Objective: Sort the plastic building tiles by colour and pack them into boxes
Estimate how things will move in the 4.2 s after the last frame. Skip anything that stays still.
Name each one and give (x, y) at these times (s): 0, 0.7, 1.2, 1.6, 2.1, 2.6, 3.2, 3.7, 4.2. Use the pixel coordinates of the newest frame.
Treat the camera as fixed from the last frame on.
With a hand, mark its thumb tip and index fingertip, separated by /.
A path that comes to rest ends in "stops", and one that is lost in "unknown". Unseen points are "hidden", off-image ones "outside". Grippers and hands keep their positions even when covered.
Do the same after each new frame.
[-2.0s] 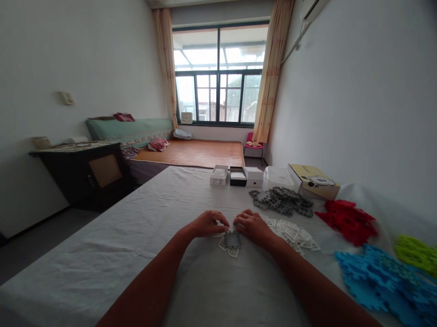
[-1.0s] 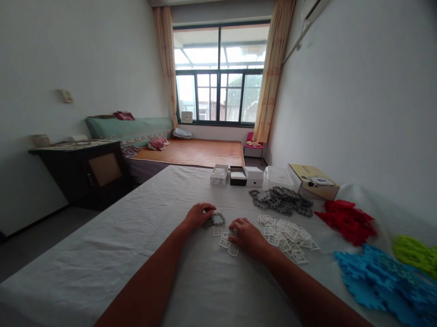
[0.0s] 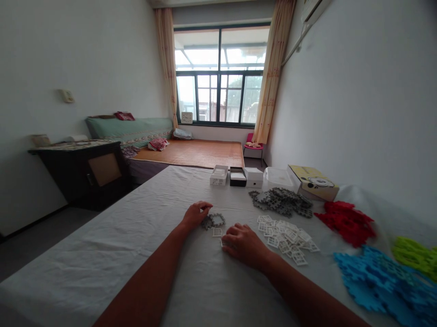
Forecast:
grey gear-edged tile: (216, 220) (216, 220) (216, 220) (216, 220) (216, 220) (216, 220) (218, 217) (227, 222) (224, 216)
grey gear-edged tile: (208, 223) (208, 223) (208, 223) (208, 223) (208, 223) (208, 223) (210, 224) (223, 231) (222, 227)
white square frame tile: (233, 250) (233, 250) (245, 227) hidden hidden hidden hidden hidden hidden
white square frame tile: (226, 238) (226, 238) (226, 238) (226, 239) (244, 217) hidden hidden hidden hidden
left hand: (209, 208)/(213, 207) (209, 209)/(213, 208) (210, 209)/(213, 208) (210, 209)/(213, 208) (209, 209)/(213, 208) (210, 210)/(213, 209) (215, 217)/(217, 213) (220, 239)/(228, 223) (216, 228)/(224, 214)
right hand: (224, 248)/(222, 244) (239, 237)/(242, 234) (243, 227)/(244, 232) (232, 237)/(230, 230) (244, 221)/(240, 217) (223, 248)/(215, 236) (248, 222)/(243, 222) (237, 230)/(235, 232) (226, 244)/(221, 235)

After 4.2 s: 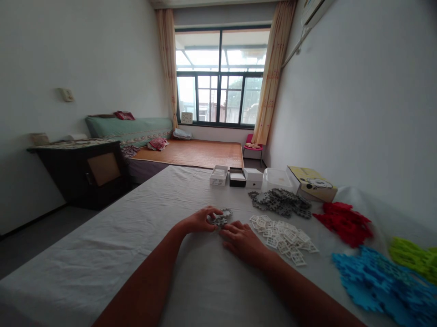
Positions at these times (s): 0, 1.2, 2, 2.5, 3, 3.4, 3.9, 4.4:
grey gear-edged tile: (223, 216) (224, 214) (238, 218) (255, 200) hidden hidden hidden hidden
grey gear-edged tile: (221, 227) (221, 229) (221, 229) (220, 229) (228, 216) hidden hidden hidden
left hand: (215, 228)/(223, 214) (219, 220)/(223, 219) (232, 227)/(234, 221) (218, 239)/(229, 226) (228, 228)/(232, 203) (220, 223)/(226, 212) (220, 219)/(223, 215) (220, 223)/(223, 215)
right hand: (226, 243)/(221, 234) (240, 223)/(236, 218) (241, 216)/(238, 211) (256, 198)/(254, 194) (229, 213)/(227, 207) (263, 191)/(261, 185) (240, 263)/(233, 264) (251, 255)/(246, 258)

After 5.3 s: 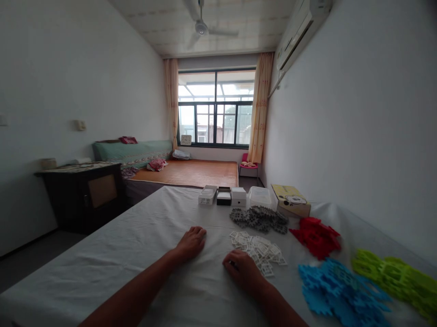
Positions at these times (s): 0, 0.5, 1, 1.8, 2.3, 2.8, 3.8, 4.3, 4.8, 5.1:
white cardboard box: (207, 197) (207, 197) (207, 197) (207, 197) (207, 197) (207, 197) (207, 197) (207, 199) (200, 214) (206, 253)
white plastic insert tray: (207, 193) (207, 193) (207, 193) (207, 193) (207, 193) (207, 193) (207, 193) (206, 195) (200, 210) (204, 251)
left hand: (206, 240)/(208, 234) (243, 212)/(240, 209) (243, 213)/(243, 210) (223, 242)/(226, 232) (223, 254)/(228, 243) (221, 257)/(227, 245) (202, 207)/(204, 201) (199, 202)/(201, 197) (194, 221)/(195, 219) (189, 268)/(192, 264)

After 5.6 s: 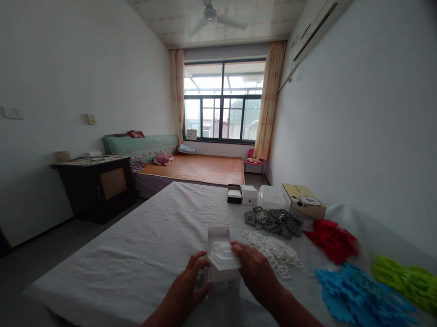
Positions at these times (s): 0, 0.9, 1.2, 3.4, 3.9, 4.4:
white cardboard box: (222, 258) (212, 256) stops
white plastic insert tray: (223, 255) (230, 221) (232, 216) stops
bunch of lime green tiles: hidden hidden hidden (410, 272) (435, 276) (282, 225)
left hand: (206, 288)/(212, 270) (186, 281)/(187, 284) (198, 280)/(200, 283) unknown
right hand: (238, 260)/(229, 251) (241, 231)/(237, 213) (236, 218)/(241, 216) outside/(417, 264) outside (285, 229)/(278, 214)

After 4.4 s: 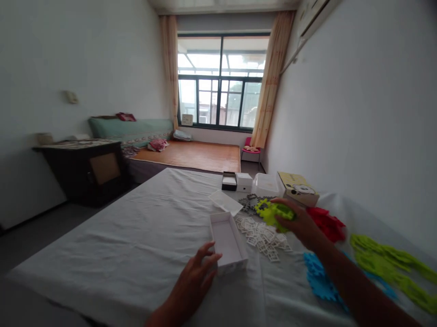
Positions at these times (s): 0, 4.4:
bunch of lime green tiles: (274, 213) (224, 238)
left hand: (210, 270)/(222, 257) (213, 279)/(221, 266)
right hand: (277, 217)/(272, 202) (260, 213)/(263, 199)

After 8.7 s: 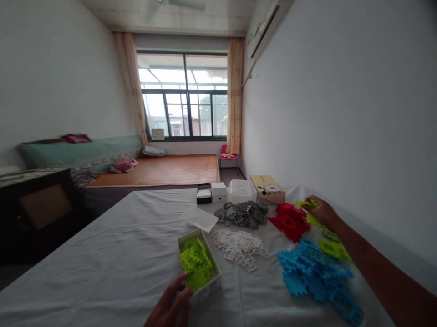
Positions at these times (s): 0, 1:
lime green tile: (308, 206) (194, 262)
left hand: (187, 309)/(193, 294) (180, 321)/(193, 299)
right hand: (302, 207)/(304, 206) (205, 262)/(198, 262)

